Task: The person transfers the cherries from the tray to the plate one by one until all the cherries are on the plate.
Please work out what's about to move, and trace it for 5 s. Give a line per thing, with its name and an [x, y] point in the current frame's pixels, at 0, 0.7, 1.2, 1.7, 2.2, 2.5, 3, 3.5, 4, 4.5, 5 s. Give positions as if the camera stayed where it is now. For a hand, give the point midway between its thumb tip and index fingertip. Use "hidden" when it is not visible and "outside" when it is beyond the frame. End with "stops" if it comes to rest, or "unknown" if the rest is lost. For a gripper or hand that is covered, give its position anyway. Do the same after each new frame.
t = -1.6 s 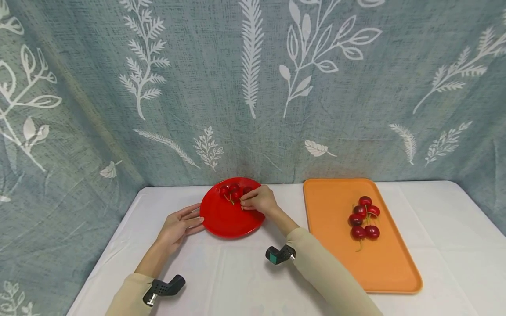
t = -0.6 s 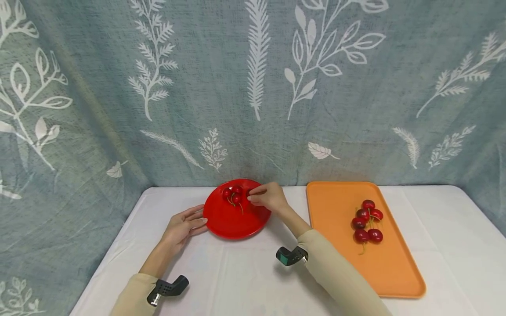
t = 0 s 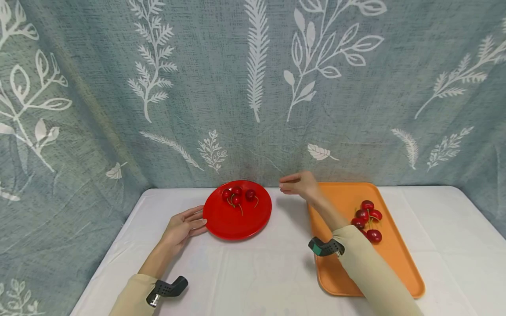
red cherry: [361, 215] [361, 215] [361, 215] [361, 215] [361, 215] [361, 215] [360, 214] [358, 208] [337, 202] [301, 197] [274, 198]
right hand: [269, 182] [308, 184] [333, 191] [354, 201] [368, 223] [365, 224] [362, 220] [355, 211] [338, 206] [304, 200] [277, 200]

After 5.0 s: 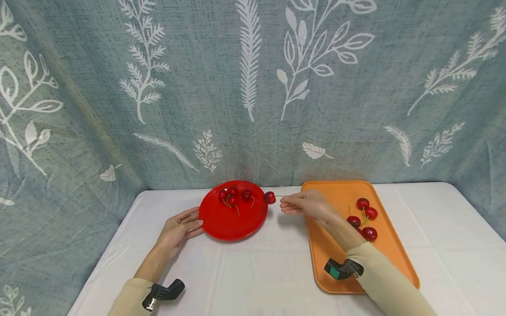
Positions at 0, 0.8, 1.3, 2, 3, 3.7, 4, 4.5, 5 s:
red cherry: [270, 197] [242, 203] stops
right hand: [273, 199] [241, 202] [239, 204] [247, 198] [299, 186] [340, 194] [354, 208] [357, 219] [350, 215]

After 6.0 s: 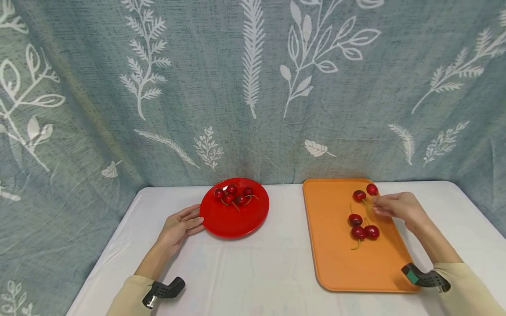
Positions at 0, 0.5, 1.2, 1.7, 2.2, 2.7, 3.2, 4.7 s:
red cherry: [372, 190] [354, 182] [313, 184] [285, 185] [263, 188] [257, 193] [255, 196] [255, 196]
right hand: [359, 200] [343, 193] [305, 194] [279, 196] [258, 197] [252, 198] [253, 198] [333, 180]

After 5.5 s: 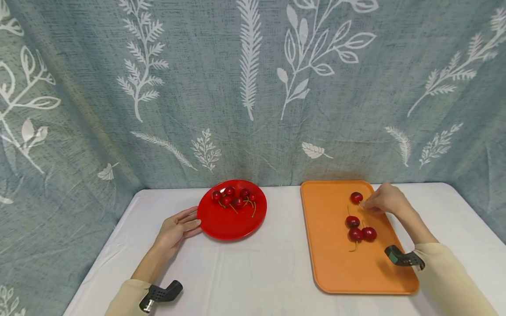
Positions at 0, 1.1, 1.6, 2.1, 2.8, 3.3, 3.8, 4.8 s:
red cherry: [356, 197] [340, 184] [320, 175] [297, 180] [267, 199] [251, 207] [247, 207] [231, 222]
right hand: [351, 207] [337, 193] [318, 185] [296, 189] [266, 207] [251, 214] [246, 212] [261, 208]

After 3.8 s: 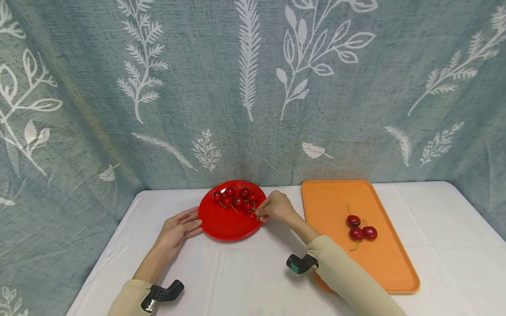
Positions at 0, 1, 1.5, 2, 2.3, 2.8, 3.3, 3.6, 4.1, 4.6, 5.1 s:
red cherry: [247, 207] [230, 223] stops
red cherry: [356, 233] [356, 233] [356, 233] [356, 233] [356, 233] [356, 233] [356, 233] [356, 234] [355, 231] [339, 218] [307, 207]
right hand: [247, 212] [261, 208] [284, 205] [306, 203] [319, 208] [340, 227] [347, 245] [346, 245] [347, 239] [331, 229] [300, 216]

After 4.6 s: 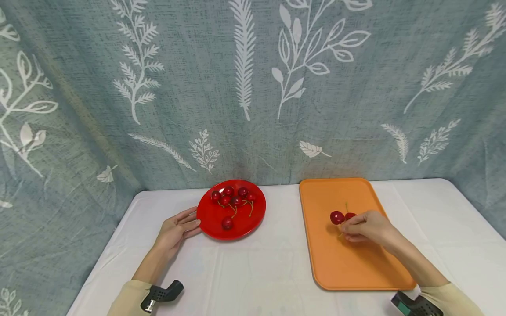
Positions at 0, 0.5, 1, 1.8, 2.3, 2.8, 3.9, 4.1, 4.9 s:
red cherry: [337, 217] [305, 206] [271, 198] [245, 203] stops
right hand: [329, 227] [298, 215] [266, 207] [239, 210] [241, 210] [241, 209] [296, 185] [311, 185] [338, 205]

